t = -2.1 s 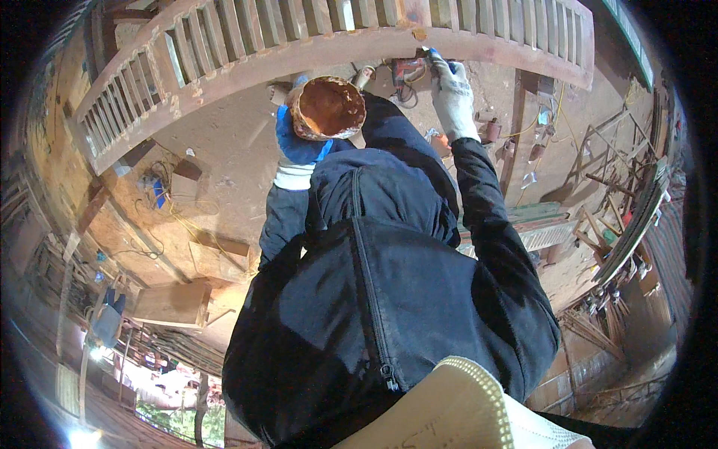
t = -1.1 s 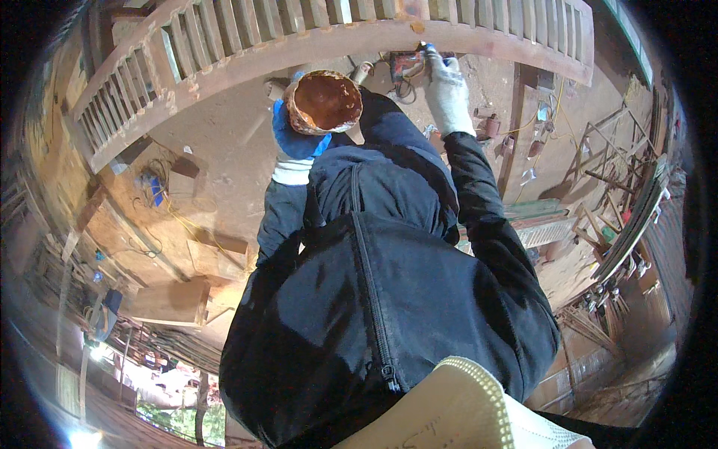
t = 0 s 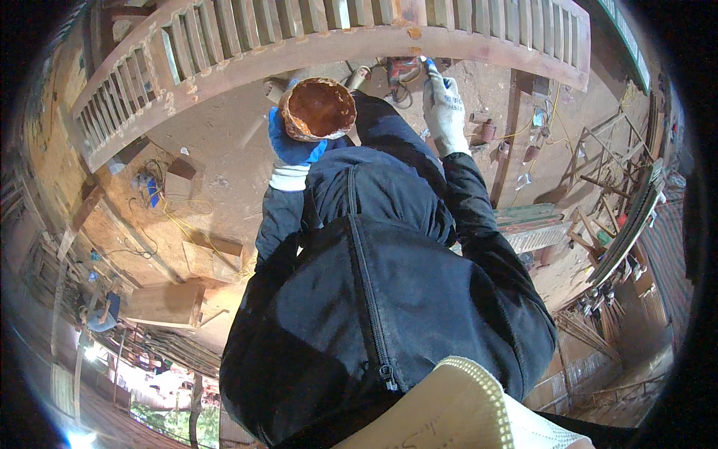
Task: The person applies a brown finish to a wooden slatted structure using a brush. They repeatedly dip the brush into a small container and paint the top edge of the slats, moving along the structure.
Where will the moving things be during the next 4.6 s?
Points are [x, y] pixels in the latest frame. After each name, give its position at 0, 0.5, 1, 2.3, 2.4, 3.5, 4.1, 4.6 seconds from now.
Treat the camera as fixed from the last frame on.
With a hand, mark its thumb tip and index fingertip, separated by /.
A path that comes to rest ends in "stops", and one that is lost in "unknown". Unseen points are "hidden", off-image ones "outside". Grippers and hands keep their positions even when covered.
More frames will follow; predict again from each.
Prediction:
small round container of brown paste: [317, 109] [314, 109] [312, 109] [299, 123] [299, 122] [308, 106] [340, 53] [348, 15]
narrow metal putty knife: [427, 63] [423, 61] [426, 47] [409, 43] [411, 41] [403, 68] [366, 46] outside
left hand: [262, 114]/[292, 90] [262, 112]/[292, 87] [259, 110]/[290, 86] [250, 126]/[291, 96] [248, 126]/[290, 96] [248, 111]/[288, 77] [302, 35]/[338, 12] outside
right hand: [427, 89]/[426, 64] [424, 85]/[424, 61] [427, 74]/[427, 46] [419, 74]/[412, 39] [420, 71]/[413, 37] [421, 81]/[408, 65] [381, 64]/[375, 49] [399, 5]/outside

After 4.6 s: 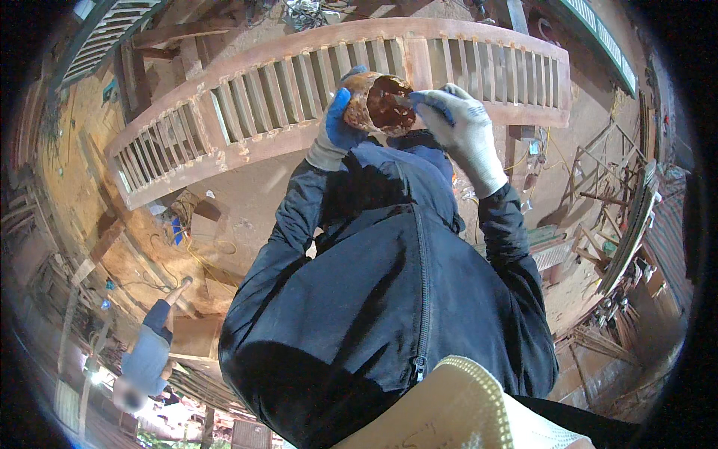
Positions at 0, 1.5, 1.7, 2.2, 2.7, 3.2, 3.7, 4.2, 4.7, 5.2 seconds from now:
small round container of brown paste: [378, 104] [348, 100] [347, 99] [346, 97] [316, 104] [331, 62] [356, 62] [359, 60] [358, 60] [373, 68]
narrow metal putty knife: [408, 102] [425, 44] [415, 43] [421, 45] [450, 62] [474, 111] [450, 115] [459, 112] [451, 113] [460, 118]
left hand: [339, 90]/[362, 70] [302, 91]/[327, 77] unknown
right hand: [419, 110]/[418, 96] [431, 65]/[425, 45] [427, 65]/[418, 44] [430, 68]/[422, 44] [450, 76]/[451, 59] [475, 117]/[474, 107] [452, 132]/[450, 115] [458, 132]/[458, 111] [454, 132]/[454, 112] [465, 127]/[464, 117]

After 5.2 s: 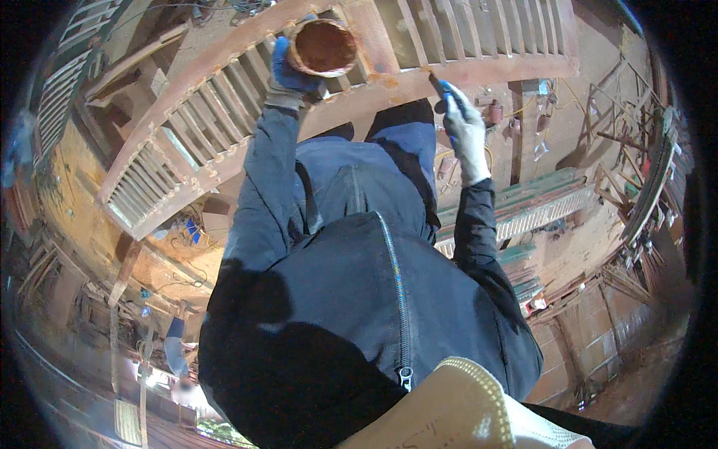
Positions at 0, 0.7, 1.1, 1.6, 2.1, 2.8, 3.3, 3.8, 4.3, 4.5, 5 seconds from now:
small round container of brown paste: [322, 48] [355, 50] [350, 54] [376, 60] [354, 86] [372, 145] [368, 153] [372, 151] stops
narrow metal putty knife: [439, 86] [389, 36] [383, 36] [421, 65] [475, 110] [443, 68] [447, 74] [445, 66] [446, 76] [444, 67] [450, 74]
left hand: [270, 39]/[310, 24] [301, 43]/[332, 12] [299, 51]/[327, 17] [324, 49]/[351, 22] [306, 90]/[326, 67] [327, 147]/[345, 113] [331, 148]/[339, 122] [335, 147]/[346, 116] [344, 141]/[351, 117] stops
right hand: [447, 98]/[444, 84] [401, 59]/[385, 36] [384, 66]/[374, 48] [446, 68]/[434, 59] [486, 114]/[481, 107] [458, 93]/[452, 78] [461, 98]/[455, 80] [463, 93]/[454, 73] [461, 96]/[454, 78] [461, 92]/[453, 72] [463, 97]/[457, 78]

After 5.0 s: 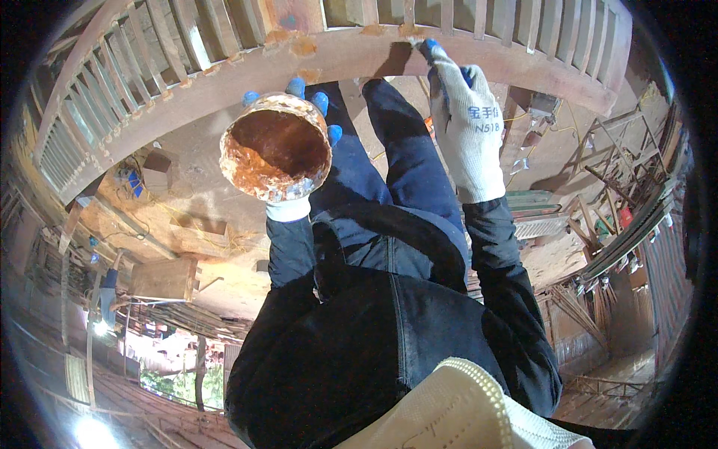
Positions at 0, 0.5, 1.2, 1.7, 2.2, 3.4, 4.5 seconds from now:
small round container of brown paste: [275, 147] [273, 151] [280, 150] [283, 152] [282, 153] [293, 145] [292, 144]
narrow metal putty knife: [422, 46] [455, 53] [441, 50] [455, 36] [470, 48] [476, 49] [511, 36]
left hand: [232, 130]/[244, 95] [227, 134]/[245, 95] [237, 133]/[251, 98] [240, 137]/[253, 100] [233, 140]/[259, 95] [254, 121]/[273, 88] [253, 115]/[282, 84]
right hand: [434, 86]/[431, 54] [463, 89]/[462, 58] [451, 87]/[452, 57] [461, 79]/[462, 55] [471, 87]/[471, 59] [483, 83]/[484, 56] [530, 50]/[527, 44]

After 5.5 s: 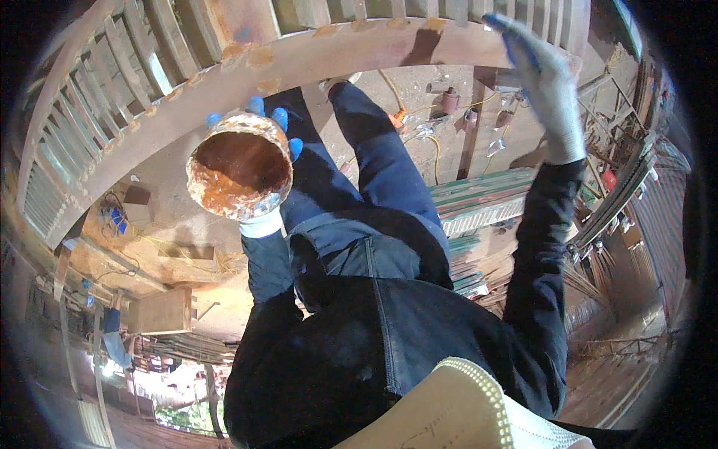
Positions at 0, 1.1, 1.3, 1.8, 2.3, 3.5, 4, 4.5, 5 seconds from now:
small round container of brown paste: [239, 166] [257, 160] [264, 153] [293, 124] [319, 172] [400, 91] [426, 116] [309, 137] [321, 137]
narrow metal putty knife: [489, 21] [452, 36] [453, 23] [544, 117] [428, 352] [461, 139] [496, 153] [474, 48] [452, 27]
left hand: [199, 153]/[209, 117] [214, 143]/[229, 105] [206, 153]/[233, 102] [204, 156]/[245, 89] [160, 256]/[208, 51] [318, 86]/[342, 14] [375, 119]/[392, 68] [268, 130]/[283, 94] [267, 134]/[305, 93]
right hand: [506, 42]/[494, 18] [458, 67]/[457, 44] [458, 58]/[456, 33] [562, 144]/[533, 122] [477, 321]/[493, 353] [511, 148]/[475, 117] [513, 164]/[497, 148] [487, 63]/[473, 44] [460, 54]/[460, 31]

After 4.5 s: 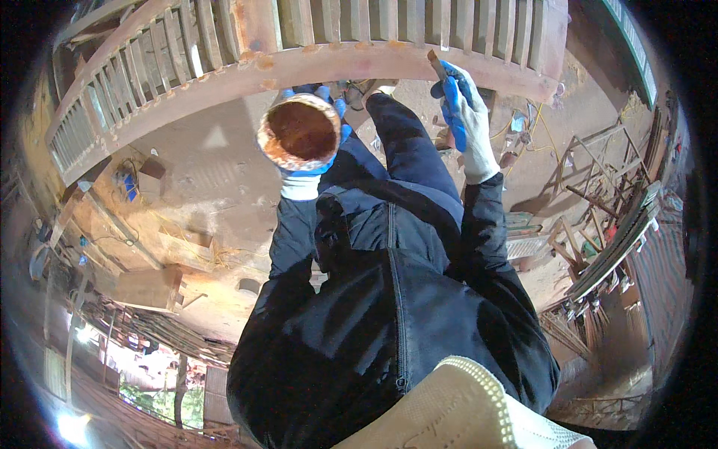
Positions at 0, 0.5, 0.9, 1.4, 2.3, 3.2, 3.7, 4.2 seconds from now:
small round container of brown paste: [300, 132] [309, 134] [312, 134] [316, 131] [307, 131] stops
narrow metal putty knife: [439, 68] [426, 52] [423, 51] [427, 61] [448, 56] [468, 56] [462, 66] [470, 57]
left hand: [269, 121]/[285, 95] [267, 124]/[302, 97] [287, 125]/[309, 101] [293, 124]/[318, 98] [267, 123]/[302, 95] [274, 122]/[306, 93] [272, 118]/[308, 91] [278, 118]/[308, 91]
right hand: [448, 81]/[440, 66] [432, 76]/[431, 55] [427, 78]/[425, 56] [436, 83]/[436, 63] [448, 87]/[452, 59] [468, 80]/[471, 59] [464, 89]/[466, 69] [472, 79]/[475, 58]

